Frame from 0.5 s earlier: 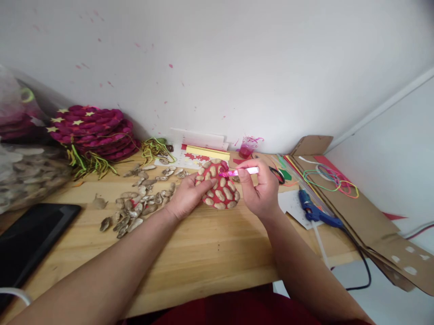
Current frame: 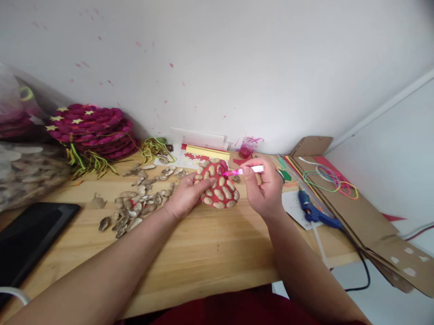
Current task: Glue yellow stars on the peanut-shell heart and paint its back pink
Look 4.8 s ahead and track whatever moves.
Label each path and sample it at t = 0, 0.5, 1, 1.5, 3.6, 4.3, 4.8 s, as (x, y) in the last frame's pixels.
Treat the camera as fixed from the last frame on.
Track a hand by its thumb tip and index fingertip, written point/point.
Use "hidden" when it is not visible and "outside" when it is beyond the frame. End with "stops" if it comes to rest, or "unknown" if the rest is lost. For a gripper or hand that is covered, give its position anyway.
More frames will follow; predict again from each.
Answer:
red peanut-shell craft piece: (218, 185) (218, 186) (218, 186) (218, 187) (217, 195) stops
white and pink paintbrush: (243, 171) (237, 174) (243, 172) (239, 173) (255, 170) (254, 169) (252, 172)
left hand: (219, 179)/(217, 180) (220, 179)/(218, 182) (219, 180)/(217, 181) (220, 181)/(219, 182) (215, 186)/(213, 186) (217, 187)/(210, 187) (217, 186)/(208, 189)
right hand: (246, 167)/(243, 169) (239, 171)/(236, 174) (246, 168)/(243, 171) (242, 170)/(239, 172) (259, 161)/(254, 168) (260, 161)/(255, 167) (255, 165)/(251, 170)

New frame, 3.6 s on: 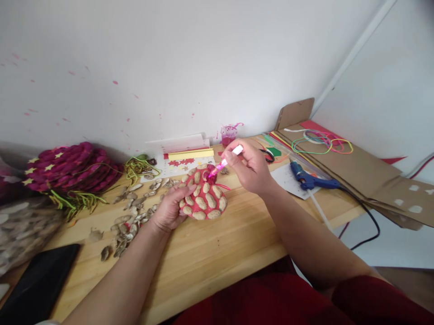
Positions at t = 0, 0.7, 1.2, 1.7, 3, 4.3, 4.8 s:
red peanut-shell craft piece: (203, 194) (203, 193) (204, 191) (205, 191) (204, 189) (201, 186) (200, 184)
white and pink paintbrush: (226, 161) (225, 160) (224, 164) (224, 160) (221, 165) (209, 175) (211, 173)
left hand: (197, 187)/(199, 186) (199, 187)/(196, 189) (200, 186)/(194, 191) (201, 185)/(191, 195) (203, 184)/(203, 183) (202, 185)/(202, 189) (202, 187)/(203, 185)
right hand: (226, 151)/(226, 158) (227, 151)/(227, 157) (223, 156)/(223, 161) (224, 155)/(223, 160) (219, 161)/(218, 164) (207, 175)/(207, 178) (210, 172)/(207, 174)

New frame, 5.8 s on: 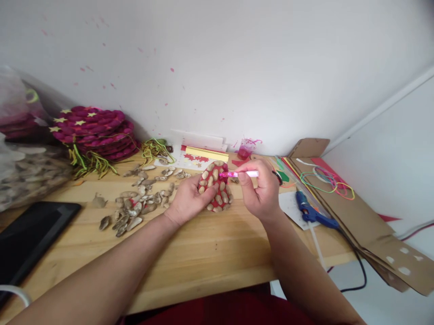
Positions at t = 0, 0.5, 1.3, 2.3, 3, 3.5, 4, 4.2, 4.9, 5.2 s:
white and pink paintbrush: (239, 174) (247, 170) (240, 176) (245, 173) (243, 174) (246, 173) (252, 170) (258, 166) stops
left hand: (219, 186)/(218, 189) (219, 184)/(217, 188) (218, 187)/(218, 188) (220, 189)/(217, 189) (222, 186)/(215, 188) (219, 183)/(214, 183) stops
right hand: (242, 172)/(239, 174) (248, 169)/(245, 169) (242, 173)/(239, 175) (246, 170)/(243, 173) (245, 171)/(242, 175) (246, 170)/(243, 174) (258, 162)/(252, 166) (265, 160)/(257, 164) (262, 161)/(256, 165) (262, 162)/(255, 165)

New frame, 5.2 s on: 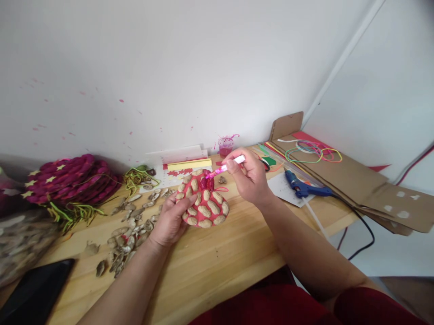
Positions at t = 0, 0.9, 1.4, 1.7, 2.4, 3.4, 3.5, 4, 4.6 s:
red peanut-shell craft piece: (203, 200) (201, 198) (201, 198) (202, 198) (202, 198) (201, 192) stops
white and pink paintbrush: (226, 167) (224, 168) (224, 168) (224, 168) (222, 168) (233, 134) (231, 138) (228, 139) (227, 149)
right hand: (228, 160)/(225, 165) (226, 161)/(224, 166) (226, 161)/(224, 166) (226, 162)/(225, 166) (227, 160)/(224, 164) (234, 126)/(235, 132) (229, 131)/(231, 136) (227, 132)/(228, 136) (229, 137)/(229, 144)

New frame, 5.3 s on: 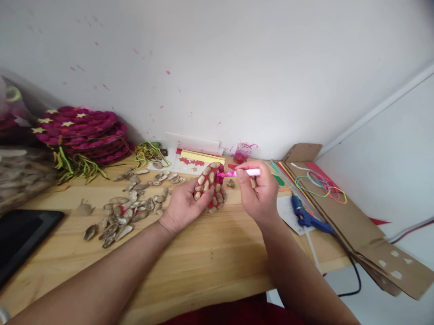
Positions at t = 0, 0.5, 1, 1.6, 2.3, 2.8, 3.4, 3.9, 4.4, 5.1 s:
white and pink paintbrush: (239, 173) (240, 173) (238, 176) (240, 176) (251, 168) (253, 169) (254, 166) (256, 165) (256, 166) (253, 167)
right hand: (240, 170)/(238, 171) (241, 170)/(239, 170) (237, 174)/(235, 176) (238, 173)/(237, 176) (255, 165)/(252, 167) (254, 165)/(251, 167) (263, 160)/(256, 164) (265, 158)/(257, 163) (264, 160)/(256, 164) (260, 162)/(254, 165)

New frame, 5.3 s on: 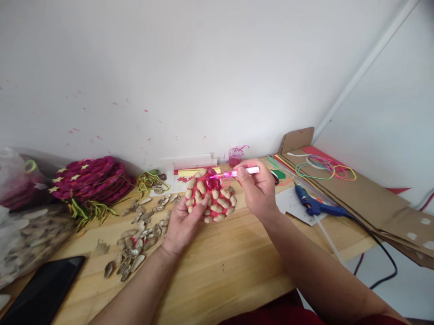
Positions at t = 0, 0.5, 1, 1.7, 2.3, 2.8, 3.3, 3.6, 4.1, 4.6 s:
white and pink paintbrush: (236, 173) (236, 174) (233, 174) (247, 160) (238, 151) (238, 149) (239, 162) (229, 183) (227, 186) (227, 187)
left hand: (208, 199)/(207, 193) (209, 199)/(209, 195) (209, 199)/(209, 195) (207, 197)/(207, 196) (211, 197)/(213, 199) (212, 197)/(213, 201) (212, 198)/(214, 198) (213, 201)/(215, 199) stops
right hand: (240, 167)/(237, 170) (238, 170)/(236, 171) (236, 172)/(234, 172) (251, 154)/(250, 157) (234, 149)/(237, 152) (236, 145)/(238, 147) (242, 155)/(242, 159) (230, 184)/(228, 179) (226, 188)/(223, 183) (228, 187)/(225, 184)

